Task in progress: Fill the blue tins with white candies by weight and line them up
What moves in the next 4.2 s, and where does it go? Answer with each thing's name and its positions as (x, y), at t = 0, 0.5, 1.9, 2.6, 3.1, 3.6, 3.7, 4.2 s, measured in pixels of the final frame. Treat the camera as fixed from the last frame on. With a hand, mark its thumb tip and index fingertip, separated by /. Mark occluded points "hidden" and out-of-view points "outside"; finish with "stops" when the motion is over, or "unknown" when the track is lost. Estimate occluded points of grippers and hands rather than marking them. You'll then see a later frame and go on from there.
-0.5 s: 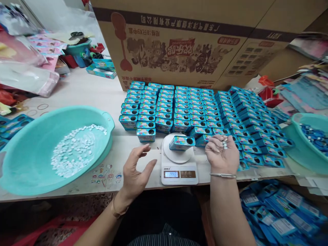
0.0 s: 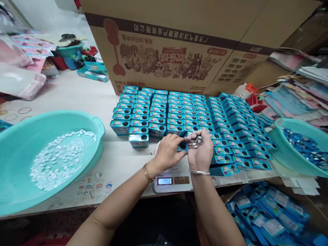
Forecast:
blue candy tin: (180, 146) (180, 146) (175, 151) (176, 148) (177, 148) (178, 149) stops
left hand: (186, 151)/(186, 141) (185, 150)/(185, 142) (143, 173)/(142, 164) (172, 154)/(175, 147) (173, 154)/(176, 146) (184, 149)/(188, 142) (179, 145)/(183, 137) (156, 149)/(156, 151)

